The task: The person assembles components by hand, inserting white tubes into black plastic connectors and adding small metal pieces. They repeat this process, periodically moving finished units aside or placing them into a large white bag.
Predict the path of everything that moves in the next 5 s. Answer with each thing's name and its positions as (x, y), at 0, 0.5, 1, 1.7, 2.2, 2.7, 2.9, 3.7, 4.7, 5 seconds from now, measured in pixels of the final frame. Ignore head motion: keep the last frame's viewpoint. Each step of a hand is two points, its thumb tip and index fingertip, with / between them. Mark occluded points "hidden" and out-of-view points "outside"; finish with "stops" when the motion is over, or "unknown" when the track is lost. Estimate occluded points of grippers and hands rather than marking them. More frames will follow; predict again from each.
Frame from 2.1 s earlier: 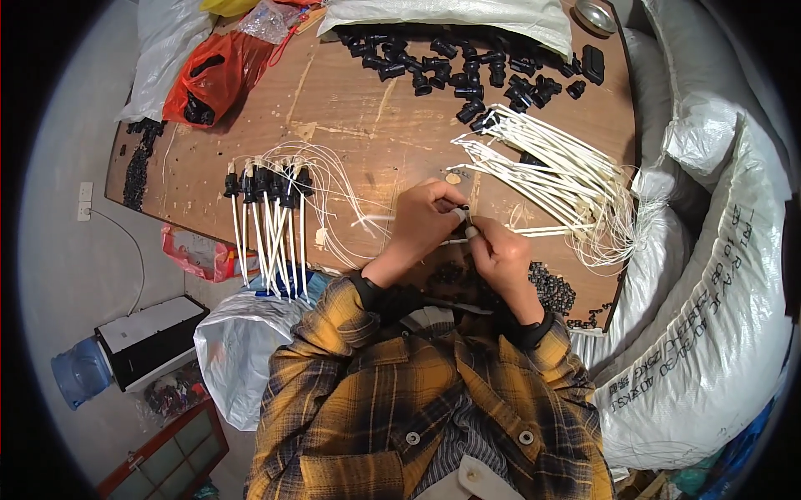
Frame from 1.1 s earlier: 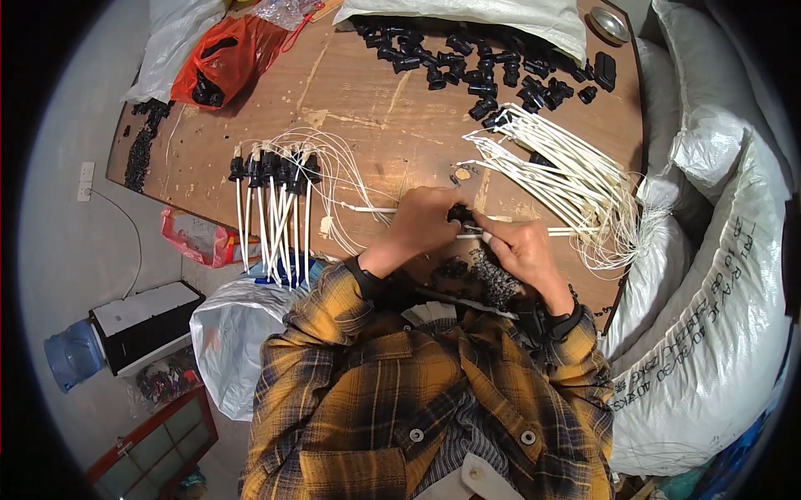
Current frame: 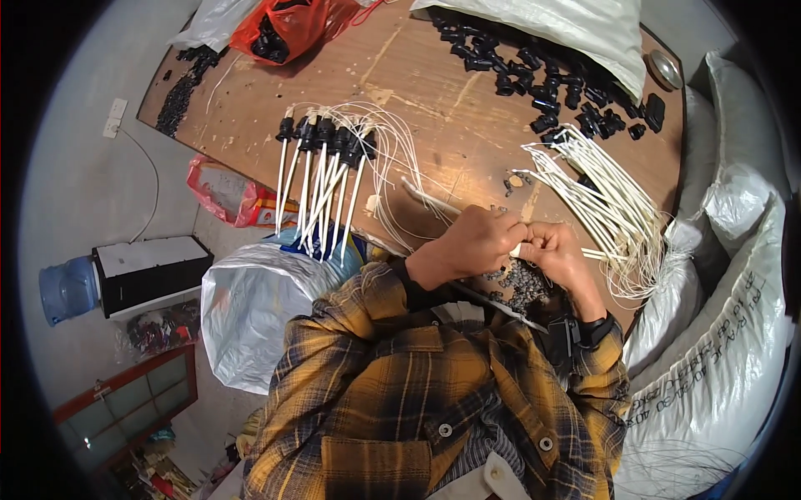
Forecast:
white tube with black connector: (482, 229) (304, 169) hidden hidden hidden hidden hidden hidden hidden hidden
white tube with string: (576, 251) (576, 251) (534, 245) (559, 209) (553, 219) (576, 194) (566, 193) (535, 226) (474, 209) (479, 214)
black plastic connector: (553, 135) (553, 135) (553, 135) (553, 135) (521, 146) (512, 153) (515, 156) (496, 199) (496, 210) (507, 223)
black plastic connector: (544, 122) (544, 122) (544, 122) (544, 122) (536, 136) (529, 128) stops
left hand: (505, 243)/(516, 236) (332, 137)/(330, 123) (329, 160)/(330, 128) (442, 195)/(457, 174) (507, 141)/(528, 128) (479, 144)/(492, 124) (505, 156)/(523, 143) (496, 186)/(515, 187) (488, 218)/(507, 203) (492, 226)/(517, 211)
right hand: (512, 247)/(514, 243) (534, 194)/(538, 184) (551, 242)/(555, 226) (593, 225)/(595, 218) (584, 250)/(585, 242) (584, 241)/(583, 233) (577, 241)/(576, 230) (556, 256)/(557, 233) (532, 231)/(533, 222) (528, 234)/(527, 226)

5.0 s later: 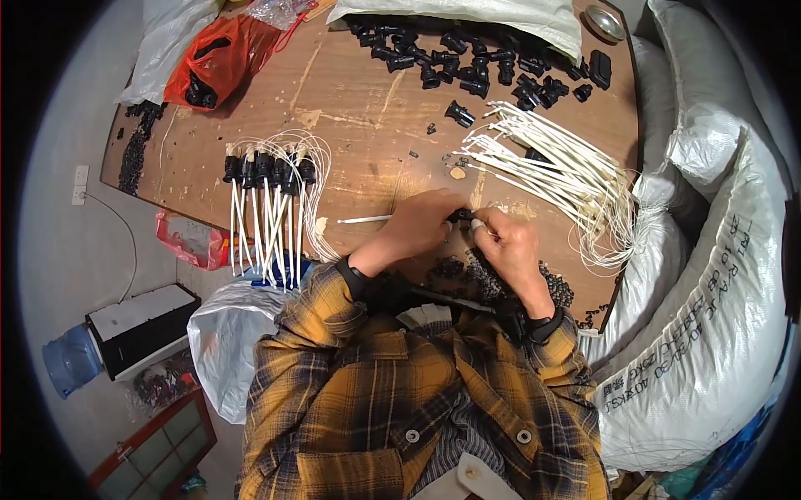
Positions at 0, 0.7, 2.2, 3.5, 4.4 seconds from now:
white tube with string: (419, 216) hidden (413, 195) (253, 218) hidden
black plastic connector: (459, 216) hidden (459, 213) (254, 171) hidden
black plastic connector: (461, 114) (461, 114) (461, 114) (461, 114) (430, 150)
left hand: (442, 223)/(465, 202) (452, 226)/(463, 219) (445, 200)/(460, 185) (261, 181)/(250, 160) (426, 164)/(441, 145)
right hand: (481, 223)/(479, 215) (471, 234)/(466, 224) (484, 224)/(483, 211) (449, 207)/(450, 196) (539, 218)/(539, 210)

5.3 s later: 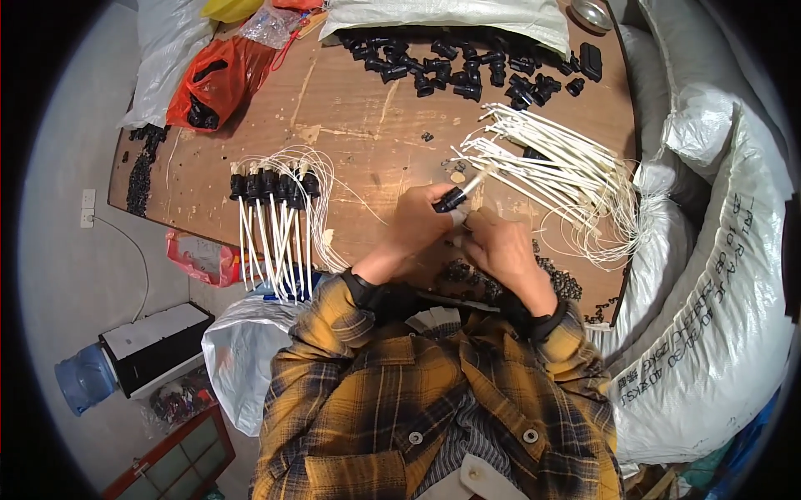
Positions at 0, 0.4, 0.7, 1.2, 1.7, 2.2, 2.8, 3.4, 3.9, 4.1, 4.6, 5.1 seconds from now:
black plastic connector: (449, 200) (447, 204) (459, 213) (464, 224) (487, 225) (487, 211) (481, 210) (475, 205) (381, 191) (344, 187) (264, 182) hidden
white tube with string: (458, 194) (413, 214) (421, 218) (418, 225) (451, 230) (452, 215) (445, 209) (431, 180) (423, 215) (411, 221) (266, 220) hidden
left hand: (445, 207)/(451, 199) (434, 214)/(454, 194) (445, 220)/(464, 204) (445, 216)/(464, 212) (420, 137)/(428, 128) (470, 203)/(481, 197) (470, 206)/(476, 201) (466, 200)/(479, 182) (467, 231)/(482, 212) (466, 239)/(476, 225) (285, 186)/(276, 167) (433, 103)/(423, 80)
right hand: (471, 236)/(472, 221) (487, 219)/(487, 211) (482, 220)/(480, 211) (481, 228)/(473, 213) (504, 219)/(501, 219) (503, 207)/(504, 206) (495, 214)/(495, 206) (498, 223)/(495, 205) (491, 228)/(486, 213) (478, 244)/(476, 235) (475, 213)/(475, 200) (558, 214)/(559, 212)

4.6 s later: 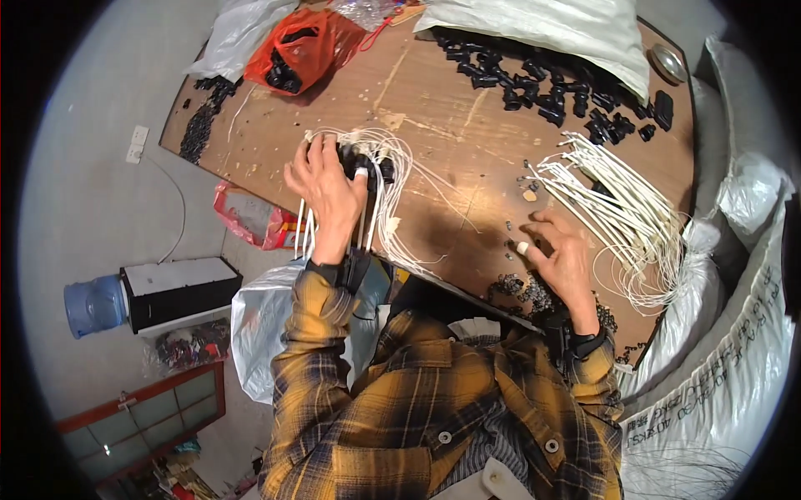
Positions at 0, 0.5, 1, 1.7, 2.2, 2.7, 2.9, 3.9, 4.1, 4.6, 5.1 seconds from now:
black plastic connector: (511, 99) (503, 93) (503, 115) (504, 201) (510, 207) (516, 213) (519, 216) (526, 219) (525, 225) (531, 249) (532, 256)
white tube with string: hidden (569, 217) (567, 212) (536, 225) (524, 240) (524, 208) (493, 218) (507, 221) (498, 220) (500, 235) (492, 250)
left hand: (361, 166)/(357, 145) (514, 118)/(508, 94) (498, 122)/(497, 104) (515, 191)/(532, 194) (539, 243)/(558, 235) (521, 227)/(526, 221) (506, 226)/(522, 215) (520, 232)/(532, 218) (513, 227)/(525, 219) (520, 248)/(544, 230) (519, 239)/(533, 237)
right hand: (537, 233)/(540, 221) (609, 251)/(610, 250) (604, 238)/(607, 231) (570, 246)/(576, 229) (580, 251)/(590, 221) (540, 254)/(544, 243) (551, 245)/(553, 237) (548, 250)/(548, 239) (556, 245)/(557, 237) (545, 249)/(541, 235) (544, 254)/(538, 240)

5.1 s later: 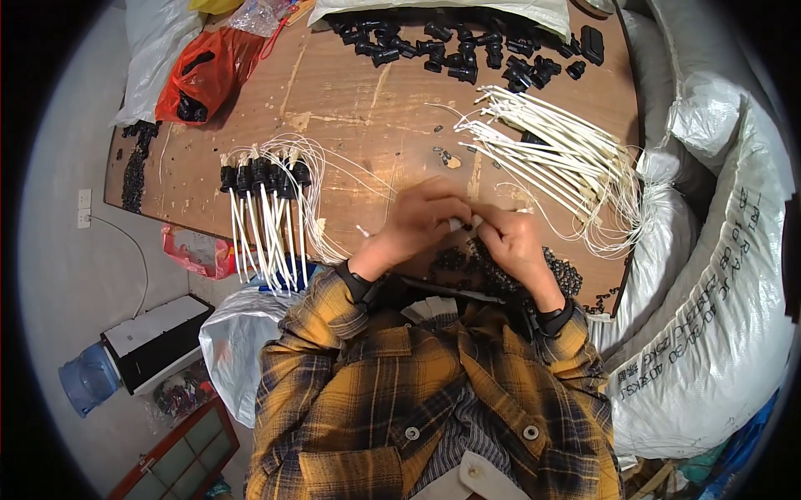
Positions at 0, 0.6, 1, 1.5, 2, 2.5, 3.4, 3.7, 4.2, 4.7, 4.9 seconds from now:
black plastic connector: (467, 225) (484, 205) (479, 201) (473, 208) (458, 199) (456, 210) hidden hidden hidden hidden hidden
white tube with string: (423, 229) (433, 208) (440, 194) (430, 211) (434, 198) (394, 209) hidden hidden hidden hidden hidden
black plastic connector: (433, 62) (433, 62) (433, 62) (433, 62) (433, 62) (433, 62) (433, 62) (445, 69) (401, 129) (404, 164) (368, 143)
white tube with string: hidden hidden hidden hidden hidden hidden (504, 165) (510, 179) (470, 175) (473, 194) (480, 223)
left hand: (449, 211)/(463, 205) (465, 194)/(476, 185) (468, 198)/(472, 196) (458, 187)/(468, 180) (457, 207)/(470, 187) (441, 223)/(448, 206) (439, 99)/(448, 71) (437, 81)/(440, 65) (400, 134)/(402, 117) (396, 163)/(414, 147) (371, 154)/(383, 136)
right hand: (481, 220)/(471, 207) (499, 201)/(497, 201) (489, 205)/(492, 199) (486, 211)/(487, 197) (490, 216)/(485, 200) (459, 217)/(459, 208) (542, 183)/(545, 178) (555, 205)/(558, 200) (521, 218)/(517, 213) (520, 216)/(515, 207) (530, 224)/(522, 211)

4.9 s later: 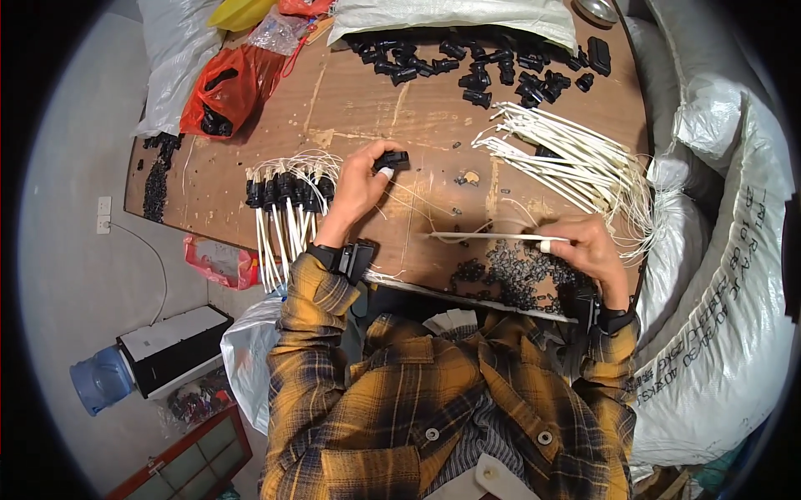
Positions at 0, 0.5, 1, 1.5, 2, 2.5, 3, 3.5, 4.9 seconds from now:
black plastic connector: (390, 160) (422, 169) (417, 180) (458, 200) (469, 209) (472, 216) (474, 218) (480, 218) (484, 218)
white tube with string: (498, 236) (495, 196) (425, 174) (465, 196) (428, 217) (431, 220) (437, 224) (438, 217) (448, 215)
left hand: (393, 171)/(404, 154) (424, 182)/(438, 161) (438, 198)/(439, 178) (459, 217)/(463, 203) (452, 218)/(472, 201) (457, 225)/(477, 207) (469, 227)/(485, 206) (462, 218)/(477, 207) (474, 226)/(489, 207)
right hand: (546, 236)/(537, 223) (537, 227)/(533, 214) (498, 227)/(505, 215) (485, 230)/(483, 214) (498, 218)/(495, 205) (496, 224)/(494, 214) (496, 231)/(488, 212) (497, 222)/(491, 208) (497, 223)/(496, 213)

